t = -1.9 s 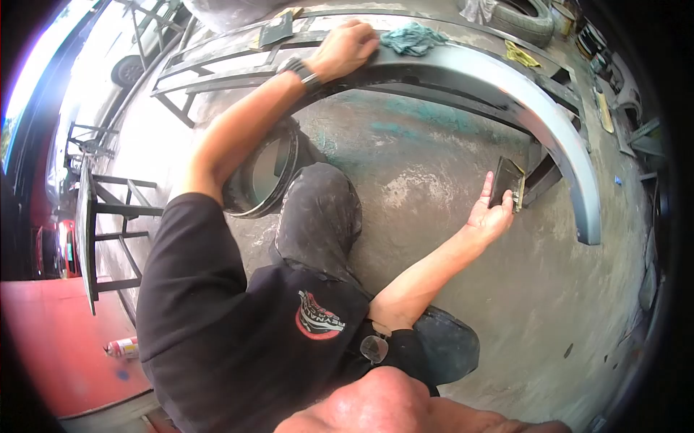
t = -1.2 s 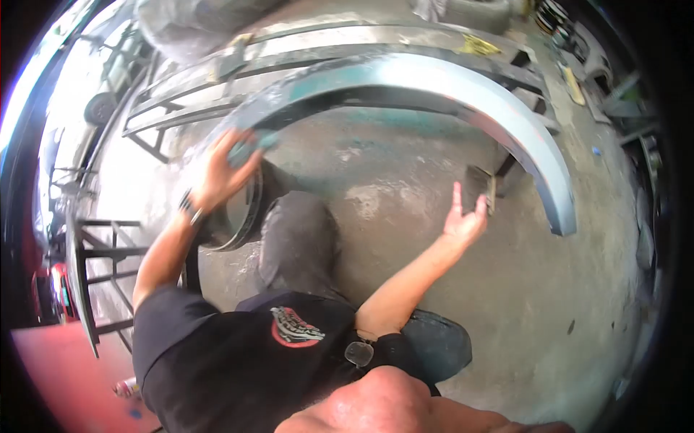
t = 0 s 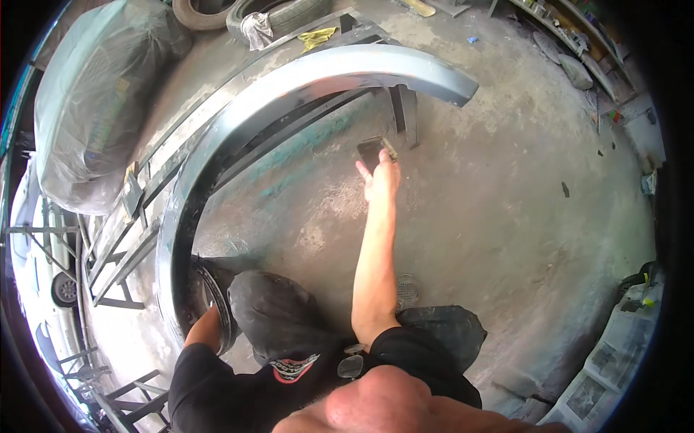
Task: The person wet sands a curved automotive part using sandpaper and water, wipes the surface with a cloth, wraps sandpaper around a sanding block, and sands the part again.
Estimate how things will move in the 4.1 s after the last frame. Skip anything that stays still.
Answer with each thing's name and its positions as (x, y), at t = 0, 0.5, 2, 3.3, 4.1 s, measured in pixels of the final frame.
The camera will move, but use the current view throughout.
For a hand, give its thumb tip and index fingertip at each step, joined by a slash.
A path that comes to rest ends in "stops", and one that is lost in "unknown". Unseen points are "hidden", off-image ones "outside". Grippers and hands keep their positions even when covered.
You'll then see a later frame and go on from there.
teal cloth: hidden (201, 282) (249, 88) stops
sanding block wrapped in dark sandpaper: (374, 152) (345, 155) (329, 84) (352, 77) (336, 86)
left hand: (229, 286)/(229, 285) (202, 287)/(200, 276) (269, 90)/(267, 79) stops
right hand: (384, 149)/(381, 148) (354, 152)/(347, 149) (301, 84)/(346, 79) (323, 82)/(367, 74) (312, 89)/(354, 80)

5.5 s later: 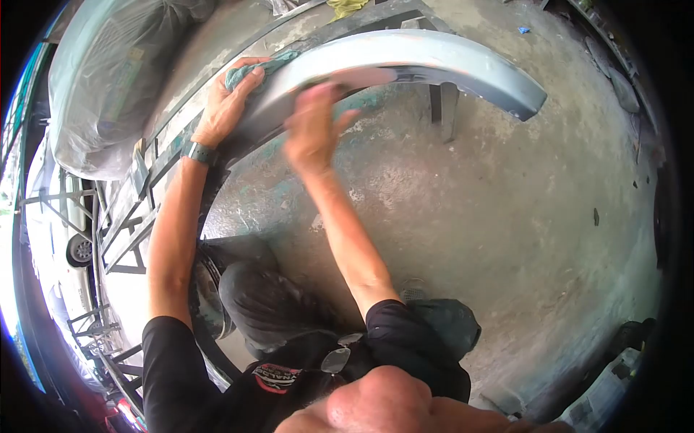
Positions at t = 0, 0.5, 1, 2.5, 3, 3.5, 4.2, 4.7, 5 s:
sanding block wrapped in dark sandpaper: (320, 91) (299, 93) (316, 84) (300, 101) (410, 69) (285, 115) (312, 101) (346, 108) (270, 113)
right hand: (288, 117)/(309, 88) (266, 122)/(286, 93) (295, 109)/(313, 77) (276, 120)/(312, 92) (328, 91)/(376, 77) (260, 136)/(291, 103) (288, 129)/(319, 96) (376, 121)/(360, 104) (246, 139)/(274, 109)

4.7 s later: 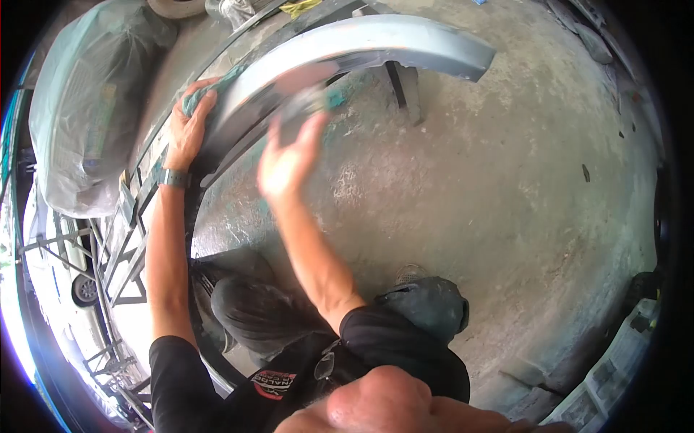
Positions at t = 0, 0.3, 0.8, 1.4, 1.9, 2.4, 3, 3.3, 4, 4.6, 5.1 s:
teal cloth: (202, 97) (202, 97) (203, 97) (206, 94) (206, 96) (205, 95) (207, 93) (206, 92) (202, 93) (201, 94) (181, 102)
sanding block wrapped in dark sandpaper: (300, 108) (232, 126) (356, 53) (412, 60) (380, 53) (416, 46) (480, 55) (527, 93) (462, 70) (323, 55) (225, 116)
left hand: (213, 93)/(218, 85) (214, 93)/(218, 82) (215, 94)/(219, 85) (212, 93)/(219, 85) (212, 93)/(219, 84) (213, 92)/(218, 84) (213, 91)/(217, 84) (213, 91)/(216, 82) (212, 91)/(216, 83) (210, 88)/(215, 81) (197, 86)/(197, 81)
right hand: (328, 114)/(315, 101) (215, 155)/(234, 121) (324, 60)/(378, 46) (376, 54)/(433, 57) (351, 59)/(404, 53) (388, 62)/(421, 39) (450, 72)/(477, 50) (507, 99)/(536, 87) (424, 83)/(471, 61) (296, 88)/(306, 53) (231, 148)/(215, 118)

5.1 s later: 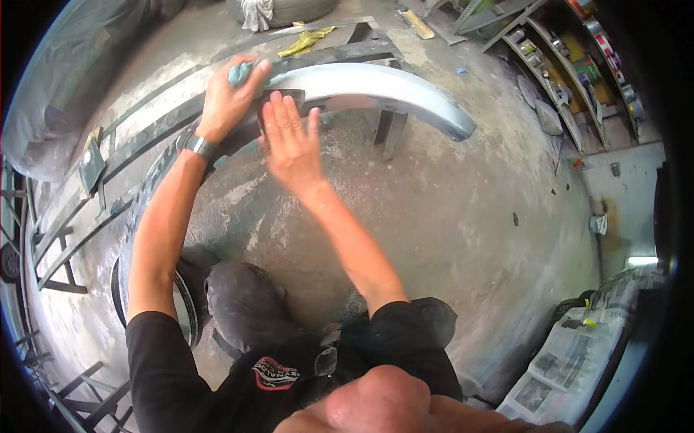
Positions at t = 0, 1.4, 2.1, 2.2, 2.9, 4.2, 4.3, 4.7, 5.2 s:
sanding block wrapped in dark sandpaper: (278, 106) (335, 77) (359, 70) (359, 69) (348, 75) (398, 54) (380, 79) (353, 80) (312, 103)
left hand: (268, 67)/(258, 62) (263, 74)/(253, 68) (262, 75)/(255, 64) (263, 74)/(256, 65) (289, 205)/(285, 176) (298, 138)/(300, 145) (290, 127)/(293, 136) (274, 107)/(281, 114) (243, 109)/(216, 77)
right hand: (267, 137)/(270, 104) (312, 102)/(330, 73) (332, 84)/(365, 62) (329, 85)/(363, 64) (333, 88)/(365, 65) (369, 85)/(376, 63) (364, 96)/(365, 81) (323, 127)/(335, 110) (293, 136)/(298, 125)

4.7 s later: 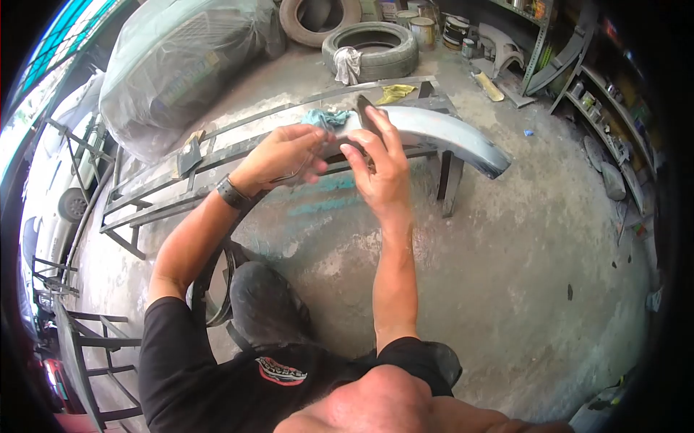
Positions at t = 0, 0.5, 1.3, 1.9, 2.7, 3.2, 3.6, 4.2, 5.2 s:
teal cloth: (323, 118) (323, 118) (323, 118) (323, 118) (323, 118) (323, 118) (323, 118) (344, 118) (339, 109)
sanding block wrapped in dark sandpaper: (368, 115) (346, 133) (426, 146) (509, 226) (498, 245) (496, 244) (490, 166) (422, 130) (329, 151)
left hand: (319, 132)/(327, 140) (299, 131)/(283, 107) (245, 207)/(254, 182) (194, 379)/(200, 346) (175, 400)/(173, 387) (202, 369)/(181, 352) (270, 172)/(273, 142) (348, 122)/(346, 113) (340, 104)/(337, 103)
right hand: (347, 148)/(353, 135) (331, 156)/(335, 148) (441, 188)/(432, 177) (492, 318)/(533, 277) (501, 351)/(529, 325) (503, 334)/(543, 302) (499, 184)/(526, 148) (408, 146)/(419, 121) (328, 159)/(345, 133)

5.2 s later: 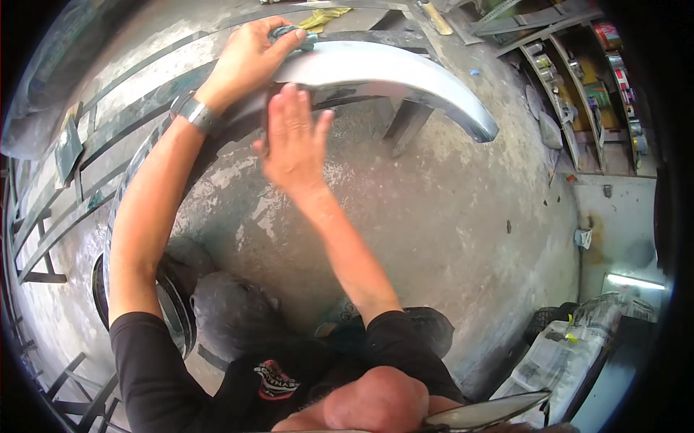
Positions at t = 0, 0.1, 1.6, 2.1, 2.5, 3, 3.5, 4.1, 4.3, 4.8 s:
teal cloth: (291, 38) (290, 36) (245, 69) (232, 62) stops
sanding block wrapped in dark sandpaper: (282, 106) (369, 76) (326, 84) (283, 94) (350, 77) (245, 128) (304, 100) (374, 82) (284, 102) (316, 85)
left hand: (307, 33)/(291, 29) (297, 30)/(281, 26) (256, 78)/(257, 64) (251, 63)/(253, 51) (243, 60)/(244, 52) (243, 62)/(244, 53) (244, 63)/(244, 55) (244, 63)/(244, 57) (247, 61)/(248, 53) (246, 61)/(248, 52)
right hand: (279, 118)/(313, 80) (326, 95)/(365, 67) (287, 113)/(318, 78) (260, 131)/(275, 91) (294, 109)/(325, 73) (244, 143)/(256, 105) (299, 130)/(264, 98) (331, 99)/(360, 71) (262, 135)/(275, 97) (282, 116)/(309, 81)

